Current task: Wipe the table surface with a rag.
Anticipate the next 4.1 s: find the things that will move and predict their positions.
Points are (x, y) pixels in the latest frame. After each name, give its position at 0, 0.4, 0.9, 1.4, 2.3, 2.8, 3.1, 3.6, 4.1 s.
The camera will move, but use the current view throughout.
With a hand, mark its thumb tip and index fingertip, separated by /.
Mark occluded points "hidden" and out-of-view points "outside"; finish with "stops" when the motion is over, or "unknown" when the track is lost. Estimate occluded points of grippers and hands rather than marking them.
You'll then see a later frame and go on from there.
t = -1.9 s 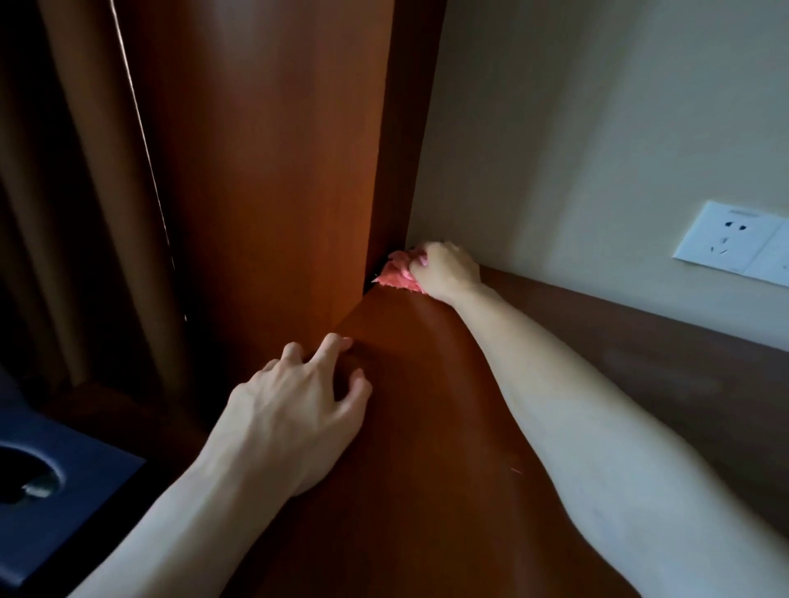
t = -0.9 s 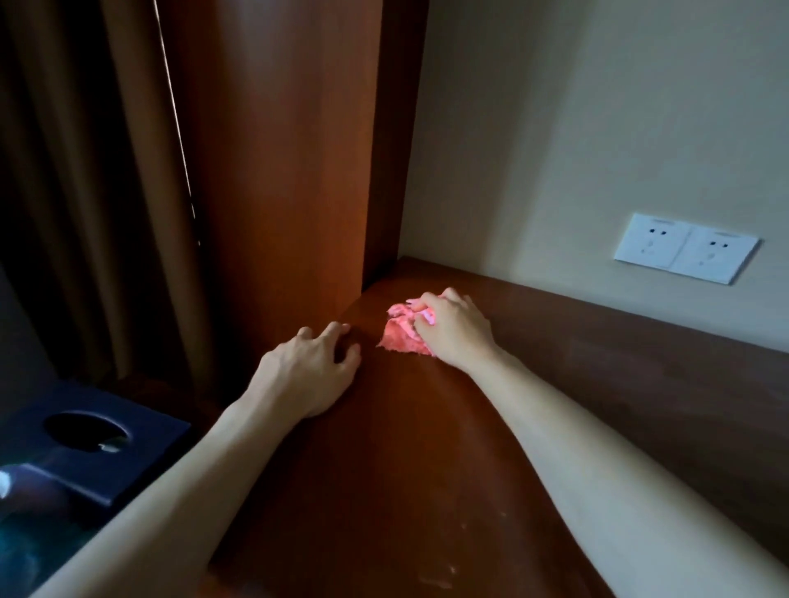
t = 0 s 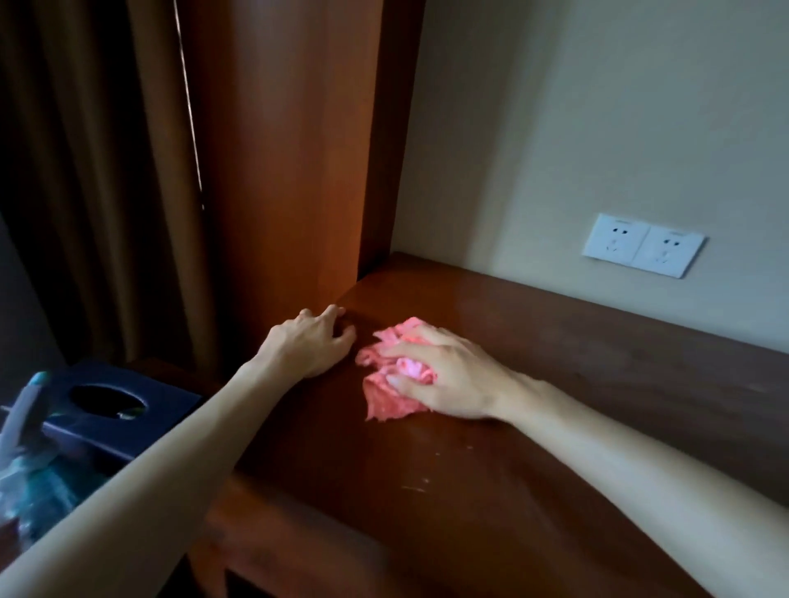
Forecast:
pink rag: (396, 369) (394, 303) (393, 287) (368, 280) (435, 274) (412, 284) (413, 280) (401, 353) (423, 347)
left hand: (357, 323)/(343, 303) (357, 321)/(343, 298) (359, 318)/(348, 290) (361, 316)/(351, 288) (359, 320)/(346, 298) (358, 323)/(344, 303) (358, 319)/(343, 302) (388, 355)/(363, 328) (383, 374)/(360, 341)
right hand: (390, 377)/(378, 348) (396, 300)/(387, 293) (398, 283)/(388, 282) (370, 273)/(365, 274) (432, 270)/(431, 273) (411, 279)/(405, 280) (413, 272)/(414, 274) (408, 347)/(394, 319) (432, 344)/(420, 328)

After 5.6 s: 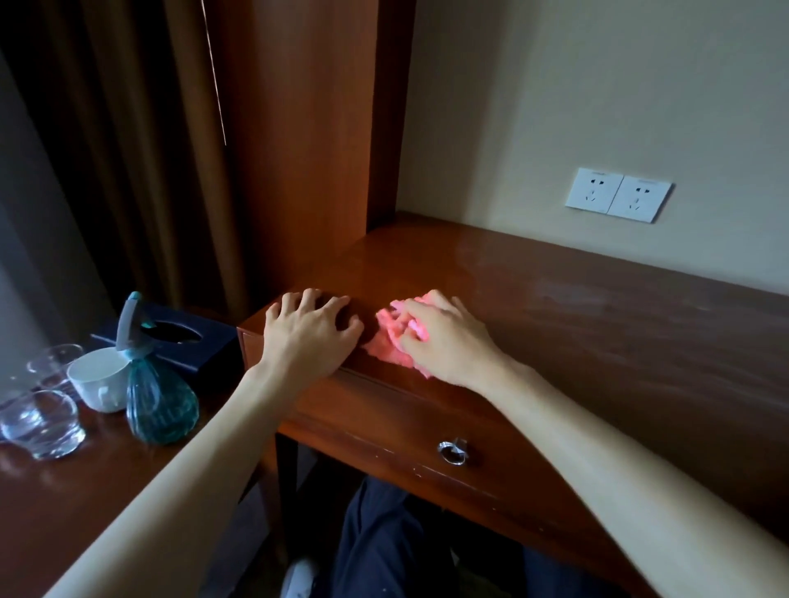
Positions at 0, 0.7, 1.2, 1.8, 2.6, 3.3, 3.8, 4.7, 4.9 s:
pink rag: (398, 335) (402, 281) (419, 283) (457, 353) (458, 323) (472, 332) (455, 277) (439, 257) (431, 240)
left hand: (359, 314)/(347, 292) (365, 295)/(356, 279) (368, 296)/(354, 277) (424, 312)/(415, 289) (424, 315)/(417, 291) (424, 315)/(416, 293) (433, 276)/(422, 259) stops
right hand: (404, 330)/(397, 312) (399, 268)/(404, 273) (417, 273)/(414, 273) (450, 353)/(447, 352) (456, 317)/(463, 316) (473, 329)/(476, 330) (454, 270)/(462, 272) (440, 249)/(447, 252) (435, 230)/(440, 232)

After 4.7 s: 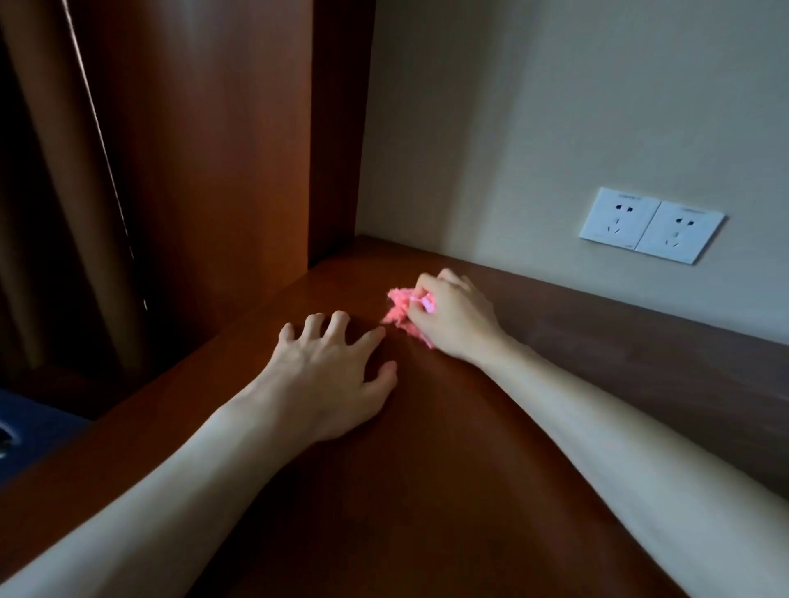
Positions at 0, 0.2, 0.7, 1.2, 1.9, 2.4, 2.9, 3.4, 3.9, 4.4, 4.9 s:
pink rag: (409, 312) (398, 279) (422, 338) (397, 257) (348, 261) (399, 330) outside outside outside outside (585, 586)
left hand: (398, 361)/(385, 321) (399, 360)/(387, 318) (398, 362)/(385, 321) (402, 355)/(391, 302) (403, 354)/(389, 310) (406, 365)/(390, 327) (459, 434)/(428, 389) (462, 533)/(430, 447) (462, 541)/(428, 452) (468, 539)/(432, 448) (460, 536)/(427, 446)
right hand: (410, 300)/(421, 304) (403, 266)/(412, 268) (421, 322)/(426, 322) (401, 247)/(403, 251) (362, 249)/(363, 247) (407, 315)/(405, 306) outside outside outside outside/(622, 593) (594, 585)/(592, 556)

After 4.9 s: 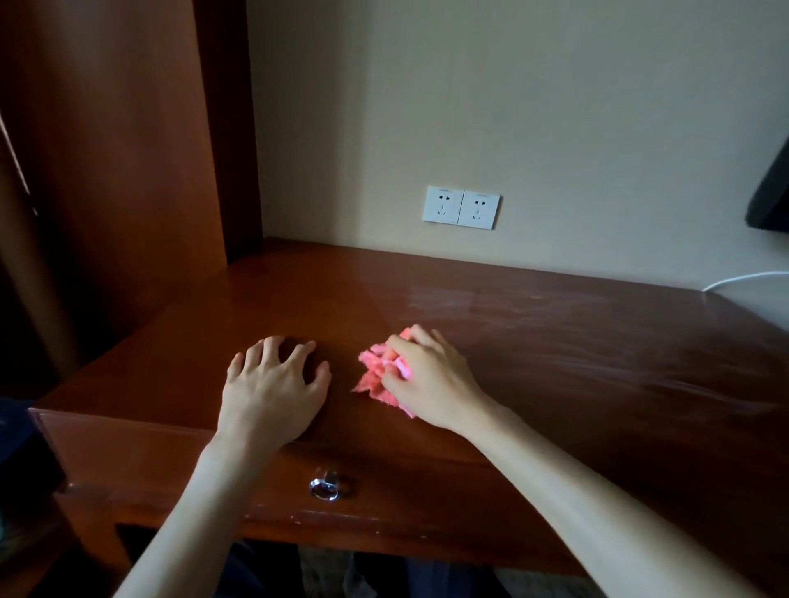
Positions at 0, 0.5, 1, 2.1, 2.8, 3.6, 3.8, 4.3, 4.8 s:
pink rag: (386, 371) (396, 387) (367, 331) (335, 283) (350, 318) (346, 280) (371, 350) (381, 394) (395, 379)
left hand: (325, 361)/(311, 336) (330, 359)/(313, 338) (344, 309)/(333, 291) (335, 308)/(333, 291) (337, 310)/(330, 294) (337, 310)/(332, 293) (337, 311)/(329, 296) (348, 358)/(334, 331) (347, 360)/(336, 329)
right hand: (387, 366)/(390, 360) (395, 389)/(385, 368) (361, 321)/(364, 318) (336, 269)/(342, 274) (349, 311)/(352, 310) (349, 272)/(352, 275) (372, 338)/(371, 334) (384, 380)/(383, 371) (400, 364)/(400, 361)

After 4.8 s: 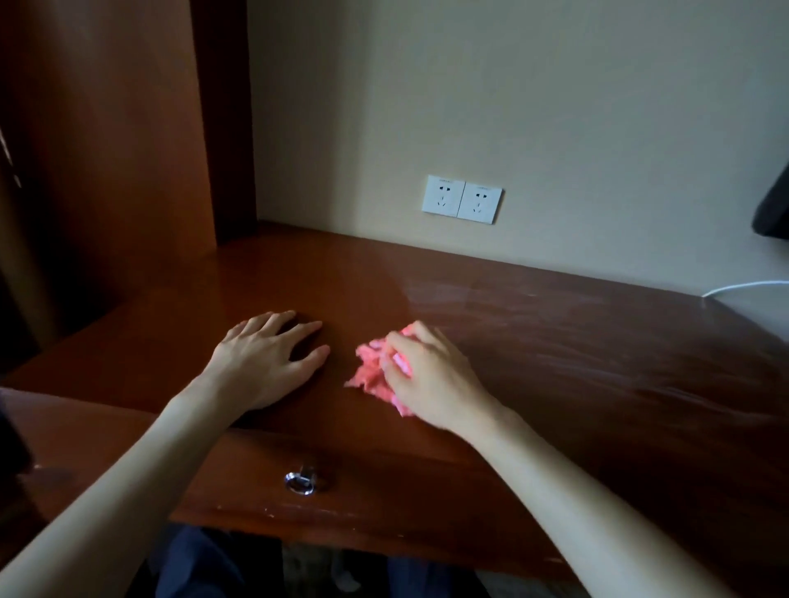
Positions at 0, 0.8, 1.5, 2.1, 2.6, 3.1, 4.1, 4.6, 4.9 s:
pink rag: (381, 370) (372, 356) (396, 375) (409, 386) (404, 342) (375, 297) (390, 342) (357, 271) (353, 244)
left hand: (330, 348)/(323, 316) (328, 344)/(321, 314) (329, 344)/(320, 315) (329, 341)/(321, 312) (331, 339)/(319, 310) (351, 287)/(338, 267) stops
right hand: (386, 355)/(387, 352) (376, 345)/(381, 345) (397, 358)/(401, 356) (408, 378)/(410, 376) (406, 330)/(408, 328) (377, 287)/(382, 287) (389, 335)/(391, 333) (362, 261)/(365, 264) (358, 237)/(360, 240)

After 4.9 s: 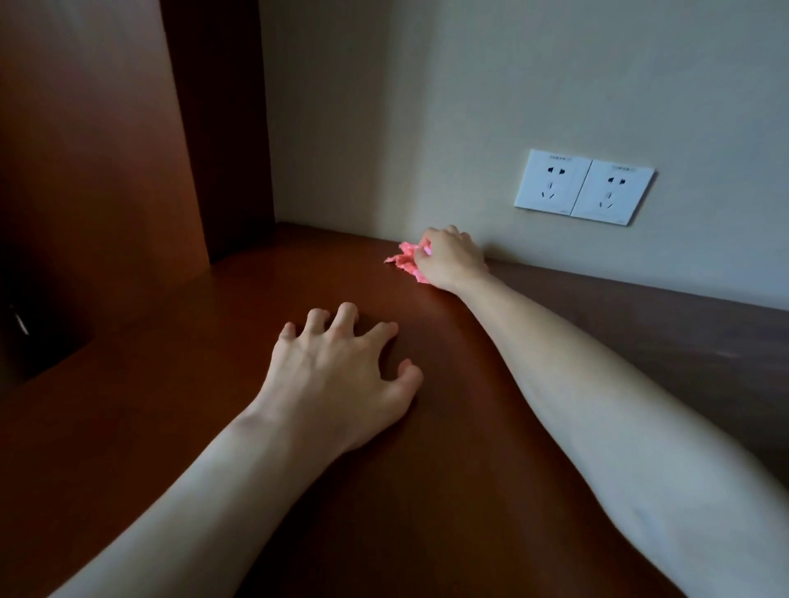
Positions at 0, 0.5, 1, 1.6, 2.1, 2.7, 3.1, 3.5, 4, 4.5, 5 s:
pink rag: (411, 260) (496, 458) (452, 294) (467, 332) outside outside outside outside outside outside outside
left hand: (419, 356)/(399, 314) (421, 363)/(394, 325) (416, 360)/(392, 319) (426, 370)/(400, 320) outside/(559, 573) outside/(547, 560) outside/(554, 554) outside/(553, 559) outside/(547, 560) outside/(552, 559) outside/(550, 567)
right hand: (419, 250)/(421, 253) (495, 449)/(508, 434) (455, 281)/(459, 287) (474, 325)/(479, 323) outside outside outside outside outside outside outside/(674, 581)

